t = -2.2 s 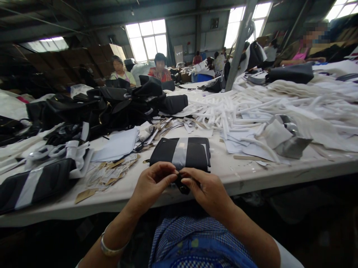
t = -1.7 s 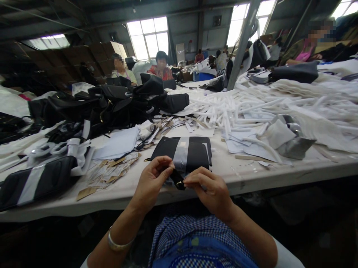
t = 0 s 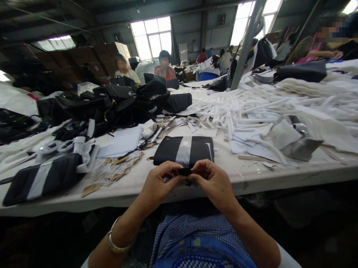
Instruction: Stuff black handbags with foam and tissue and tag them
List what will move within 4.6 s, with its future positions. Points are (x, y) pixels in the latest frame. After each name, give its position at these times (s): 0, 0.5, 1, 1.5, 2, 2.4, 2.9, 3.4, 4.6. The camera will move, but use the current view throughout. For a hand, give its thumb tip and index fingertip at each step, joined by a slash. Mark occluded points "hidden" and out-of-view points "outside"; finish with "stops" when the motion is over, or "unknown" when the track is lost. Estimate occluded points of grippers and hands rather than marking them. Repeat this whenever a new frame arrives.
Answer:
black leather tag with strap: (185, 173) (181, 175) (179, 175) (161, 164) (180, 243) (179, 228) (181, 193) (183, 210) (187, 232)
left hand: (184, 177)/(184, 172) (184, 179)/(186, 175) (182, 178)/(185, 177) (166, 169)/(166, 168) (180, 239)/(189, 230) (181, 216)/(182, 205) (184, 185)/(184, 180) (166, 192)/(168, 189) (183, 188)/(189, 193)
right hand: (188, 176)/(193, 172) (189, 182)/(190, 179) (191, 178)/(185, 179) (189, 199)/(184, 198) (181, 190)/(174, 199) (190, 186)/(181, 182) (194, 177)/(191, 175) (186, 199)/(185, 189) (185, 228)/(185, 236)

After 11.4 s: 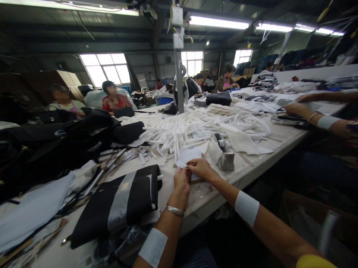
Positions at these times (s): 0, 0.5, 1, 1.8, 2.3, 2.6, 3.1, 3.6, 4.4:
white tissue sheet: (189, 158) (189, 157) (188, 157) (187, 158) (186, 158) (186, 159) (186, 160) (184, 164) outside
right hand: (189, 167)/(186, 165) (186, 170)/(178, 169) (193, 185)/(181, 184) (190, 167)/(188, 169) (187, 168)/(188, 169) (187, 168)/(188, 169) (188, 160)/(188, 162) (197, 154)/(194, 151) outside

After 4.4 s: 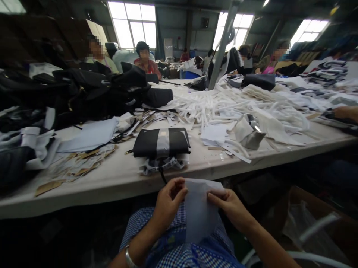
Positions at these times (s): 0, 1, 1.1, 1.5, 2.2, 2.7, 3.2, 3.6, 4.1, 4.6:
black leather tag with strap: (164, 179) (159, 215) (160, 213) (160, 213) (162, 209) (161, 211) (162, 211) (161, 210) stops
white tissue sheet: (201, 206) (171, 209) (170, 209) (165, 203) (163, 197) (162, 196) (163, 199) (163, 199) (156, 198) (163, 204)
left hand: (186, 189)/(183, 180) (160, 204)/(157, 201) (159, 204)/(157, 202) (158, 204)/(154, 201) (154, 194)/(164, 195) (163, 200)/(164, 195) stops
right hand: (210, 196)/(203, 194) (170, 199)/(165, 196) (167, 199)/(162, 197) (159, 200)/(159, 201) (162, 195)/(162, 196) (170, 192)/(167, 188) (179, 202)/(173, 197) (180, 203)/(171, 202) (170, 240)/(168, 240) (167, 196)/(163, 199)

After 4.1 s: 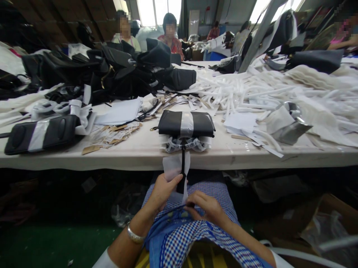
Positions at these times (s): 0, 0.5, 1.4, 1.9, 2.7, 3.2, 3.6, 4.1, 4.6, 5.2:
white tissue sheet: (177, 173) (182, 178) (171, 176) (168, 172) (169, 170) (171, 171) (173, 169) (169, 178) (172, 175) (171, 176)
left hand: (184, 175)/(185, 170) (183, 175)/(184, 170) (172, 175)/(174, 175) (168, 174)/(167, 168) (166, 177)/(167, 169) (164, 181)/(166, 174) (165, 187)/(167, 178) (166, 178)/(170, 173) (173, 190)/(171, 180) (169, 171)/(175, 175)
right hand: (188, 208)/(186, 208) (187, 172)/(182, 175) (174, 166)/(174, 167) (175, 159)/(176, 167) (169, 172)/(166, 169) (168, 172)/(167, 169) (169, 170)/(168, 170) (170, 166)/(169, 171) (174, 165)/(172, 172) (175, 167)/(174, 165)

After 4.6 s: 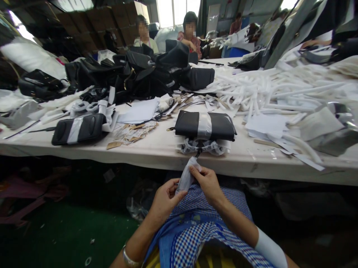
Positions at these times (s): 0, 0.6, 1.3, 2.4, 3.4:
white tissue sheet: (187, 177) (186, 178) (188, 181) (189, 173) (189, 170)
left hand: (188, 192)/(185, 181) (184, 173)/(189, 177) (185, 173)/(191, 173) (192, 187)/(193, 188) (190, 172)/(186, 161)
right hand: (190, 167)/(187, 174) (191, 170)/(189, 167) (195, 170)/(196, 172) (193, 163)/(193, 161) (195, 163)/(191, 163)

